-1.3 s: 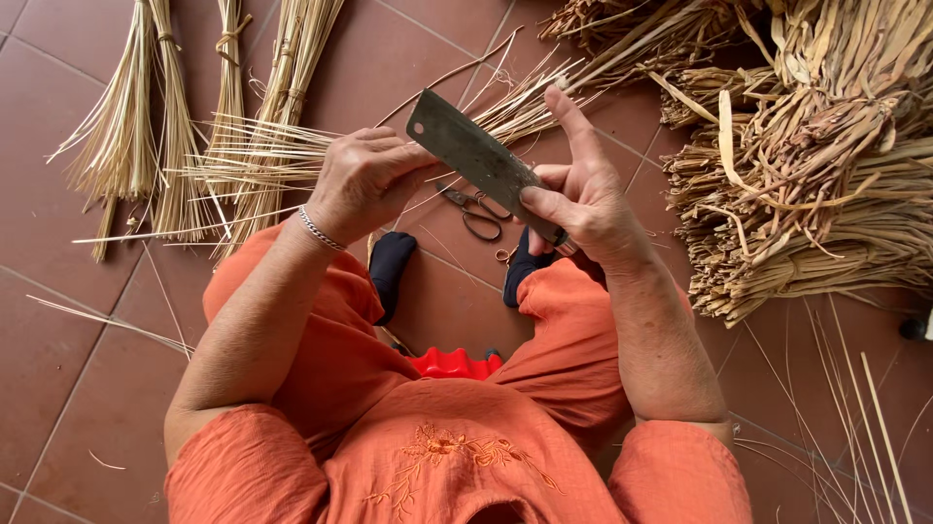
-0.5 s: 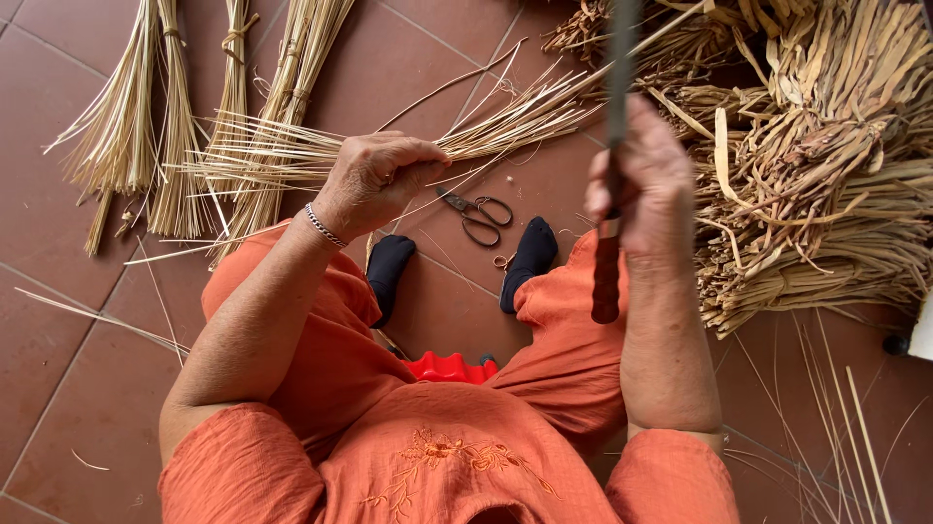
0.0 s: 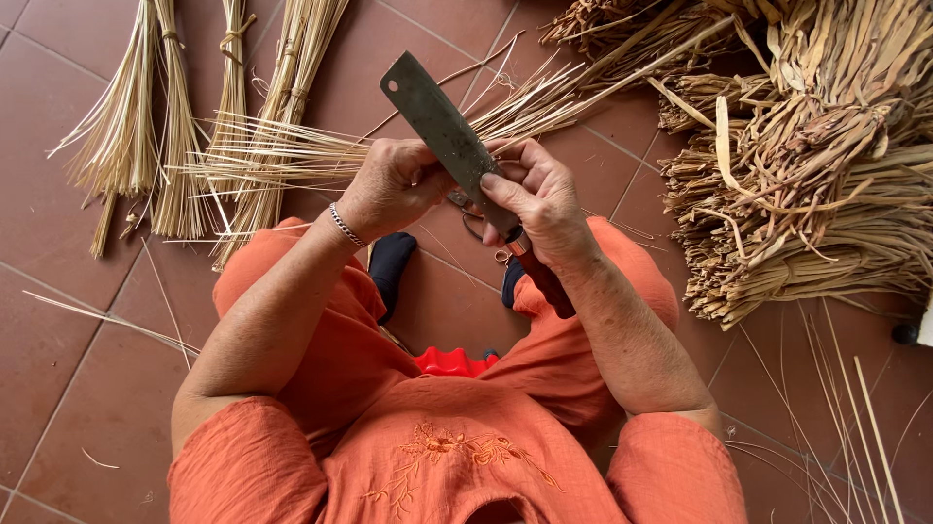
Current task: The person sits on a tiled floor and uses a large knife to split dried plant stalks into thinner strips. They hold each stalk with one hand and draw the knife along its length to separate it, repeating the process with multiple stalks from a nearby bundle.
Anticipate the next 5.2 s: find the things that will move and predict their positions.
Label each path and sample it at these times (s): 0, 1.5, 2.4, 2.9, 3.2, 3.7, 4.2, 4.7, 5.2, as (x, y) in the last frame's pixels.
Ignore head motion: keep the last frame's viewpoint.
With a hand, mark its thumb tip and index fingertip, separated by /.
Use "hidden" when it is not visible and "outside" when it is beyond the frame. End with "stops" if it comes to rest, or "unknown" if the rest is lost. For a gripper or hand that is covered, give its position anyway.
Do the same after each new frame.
cleaver with wooden handle: (469, 167) (608, 171) (544, 115) (431, 131) (447, 116) (490, 120) (494, 115) (489, 119) (494, 104)
thin pale stalk strip: (488, 146) (474, 167) (293, 52) (526, 96) (545, 79) (583, 95) (592, 91) (574, 85) (574, 85)
left hand: (462, 175)/(470, 162) (416, 175)/(414, 168) (291, 30)/(300, 6) (422, 152)/(429, 121) (419, 151)/(416, 141) (386, 172)/(387, 163) (385, 176)/(386, 171) (383, 168)/(385, 158) (383, 182)/(387, 172)
right hand: (490, 174)/(487, 154) (625, 168)/(613, 128) (534, 102)/(545, 57) (454, 149)/(448, 109) (472, 135)/(465, 116) (515, 138)/(512, 119) (513, 132)/(515, 114) (505, 138)/(503, 106) (515, 125)/(519, 109)

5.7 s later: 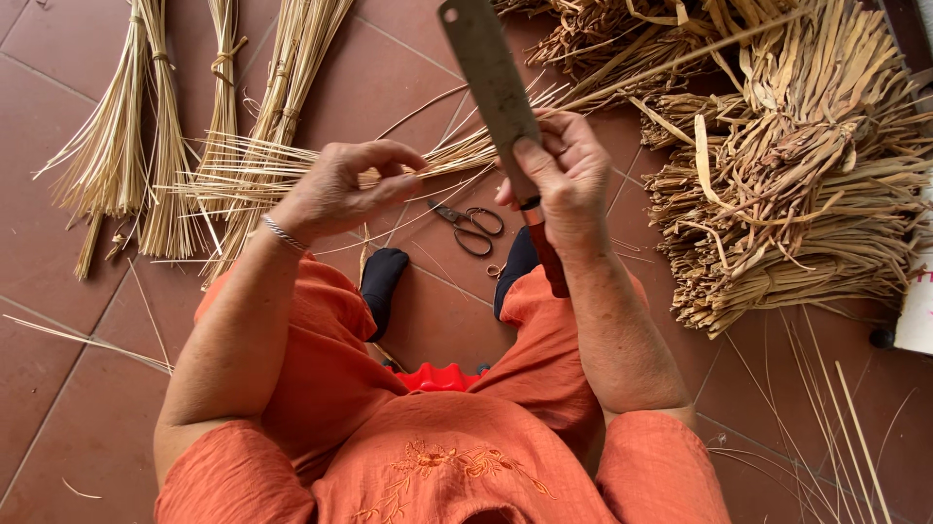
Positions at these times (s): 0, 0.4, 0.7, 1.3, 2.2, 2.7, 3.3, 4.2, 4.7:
cleaver with wooden handle: (509, 124) (459, 148) (496, 132) (578, 121) (565, 125) (635, 132) (663, 130) (489, 139) (555, 126)
thin pale stalk strip: (569, 106) (516, 129) (509, 135) (528, 142) (516, 152) (495, 159) (478, 143) (457, 169) (448, 177)
left hand: (413, 184)/(421, 169) (437, 173)/(440, 165) (416, 179)/(416, 175) (380, 183)/(385, 177) (391, 186)/(398, 179) (362, 188)/(366, 180) (366, 155)/(374, 153) (433, 180)/(437, 176) (411, 186)/(418, 178)
right hand: (519, 139)/(525, 120) (482, 161)/(483, 150) (514, 151)/(515, 133) (587, 134)/(594, 120) (580, 144)/(584, 130) (642, 137)/(650, 125) (674, 129)/(674, 125) (508, 153)/(506, 138) (572, 139)/(573, 128)

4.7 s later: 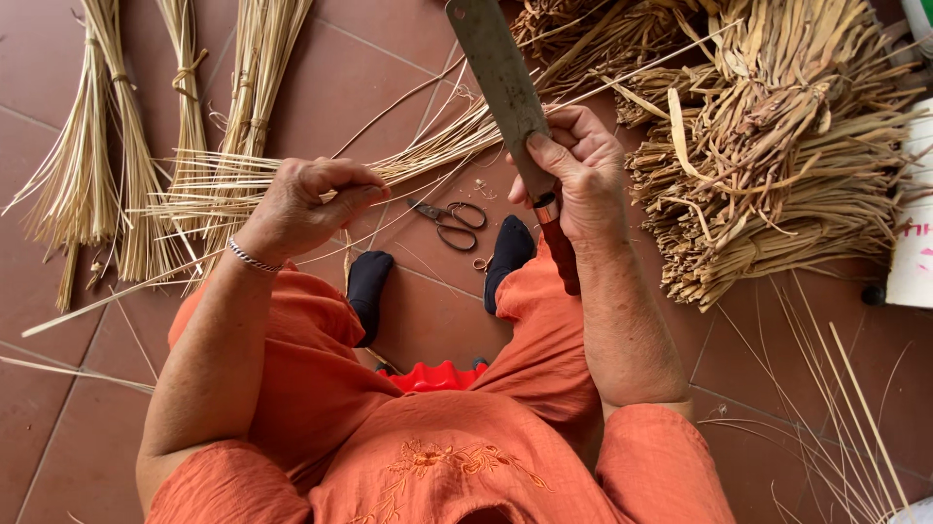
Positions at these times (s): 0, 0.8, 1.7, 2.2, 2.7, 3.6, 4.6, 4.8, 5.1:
cleaver with wooden handle: (518, 124) (518, 127) (468, 133) (491, 124) (532, 115) (468, 150) (460, 94) (458, 100) (453, 111)
thin pale stalk strip: (415, 185) (403, 191) (353, 201) (350, 212) (353, 210) (298, 228) outside outside outside
left hand: (380, 197)/(386, 188) (368, 193)/(375, 184) (397, 196)/(391, 192) (395, 198)/(391, 194) (388, 205)/(382, 198) (378, 181)/(378, 174) (0, 280)/(0, 276) unknown
right hand: (535, 136)/(536, 123) (535, 140)/(537, 121) (485, 146)/(482, 133) (507, 133)/(511, 123) (545, 122)/(551, 114) (484, 161)/(476, 132) outside/(436, 16) unknown

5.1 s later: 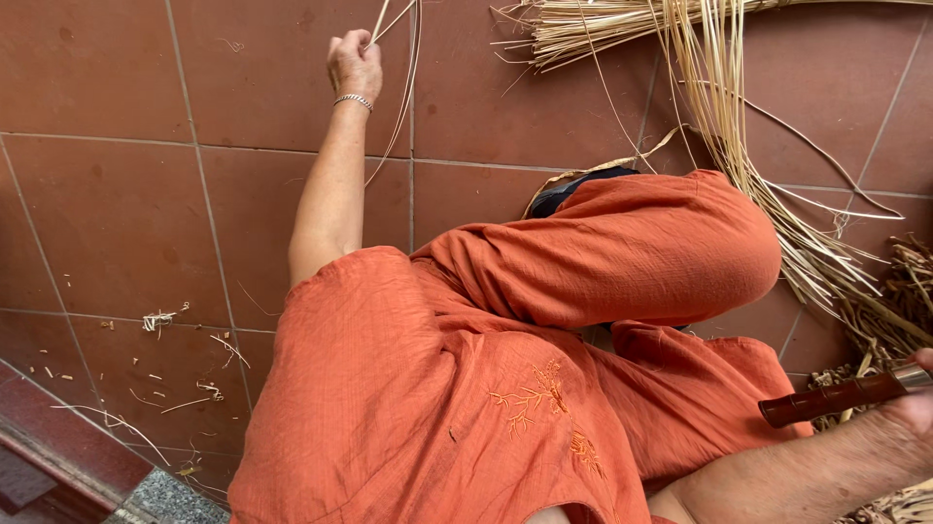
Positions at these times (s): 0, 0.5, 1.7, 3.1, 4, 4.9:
cleaver with wooden handle: (892, 421) (873, 418) outside outside outside (903, 421)
thin pale stalk strip: (364, 47) hidden (508, 72) stops
thin pale stalk strip: hidden (544, 46) outside outside outside outside
left hand: (385, 17)/(373, 6) (584, 49)/(591, 42) outside (902, 414)/(881, 406) outside/(897, 398) (899, 423)/(885, 418)

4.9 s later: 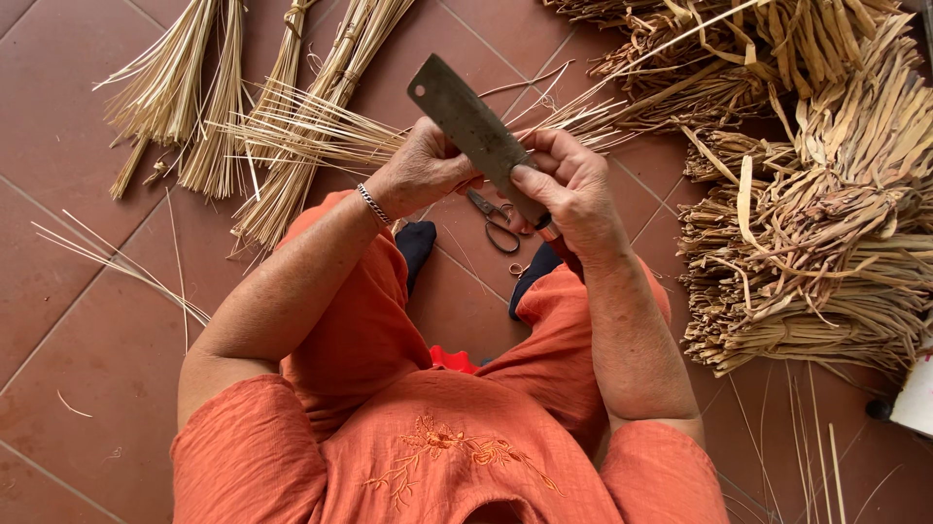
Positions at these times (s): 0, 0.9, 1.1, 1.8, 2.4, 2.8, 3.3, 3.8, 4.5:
cleaver with wooden handle: (493, 153) (545, 130) (512, 137) (624, 124) (530, 131) (635, 130) (523, 141) (612, 127) (541, 137)
thin pale stalk strip: (569, 105) (606, 102) (580, 112) (669, 111) (562, 126) (574, 134) (489, 155) (495, 156) (438, 173)
left hand: (497, 155)/(508, 159) (483, 162)/(492, 153) (501, 154)/(507, 143) (452, 164)/(455, 165) (499, 157)/(496, 151) (460, 168)/(461, 165) (505, 160)/(504, 156) (466, 168)/(468, 166) (481, 168)/(482, 163)
right hand: (521, 167)/(516, 142) (555, 142)/(559, 126) (532, 151)/(536, 131) (634, 130)/(642, 117) (547, 146)/(554, 134) (642, 131)/(647, 123) (540, 151)/(545, 139) (623, 133)/(630, 123) (559, 149)/(564, 138)

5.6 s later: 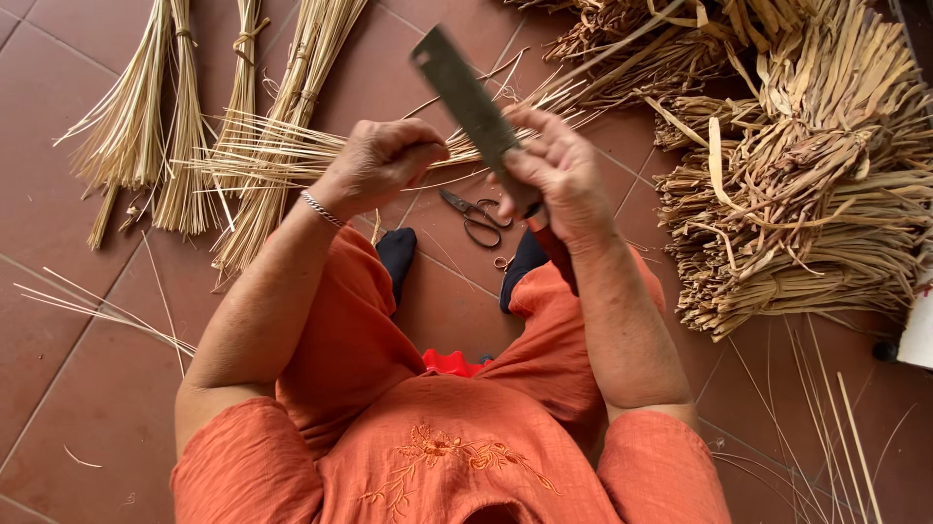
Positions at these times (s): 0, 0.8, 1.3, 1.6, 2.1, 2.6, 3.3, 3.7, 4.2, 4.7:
cleaver with wooden handle: (491, 138) (459, 153) (513, 133) (561, 120) (645, 130) (679, 139) (684, 132) (476, 147) (496, 133) (593, 114)
thin pale stalk strip: (532, 99) (505, 130) (510, 133) (492, 147) (493, 158) (477, 139) (568, 114) (515, 120) (516, 124) (524, 130)
left hand: (438, 154)/(445, 150) (450, 171)/(461, 159) (432, 177)/(440, 173) (406, 181)/(416, 174) (354, 190)/(365, 183) (369, 156)/(376, 150) (396, 158)/(410, 167) (450, 154)/(458, 147) (463, 166)/(473, 164) (436, 174)/(446, 173)
right hand: (511, 149)/(507, 114) (484, 164)/(479, 144) (535, 139)/(534, 127) (572, 126)/(575, 114) (659, 129)/(660, 117) (695, 127)/(691, 113) (696, 107)/(694, 100) (503, 160)/(497, 129) (512, 146)/(512, 130) (597, 104)/(604, 91)

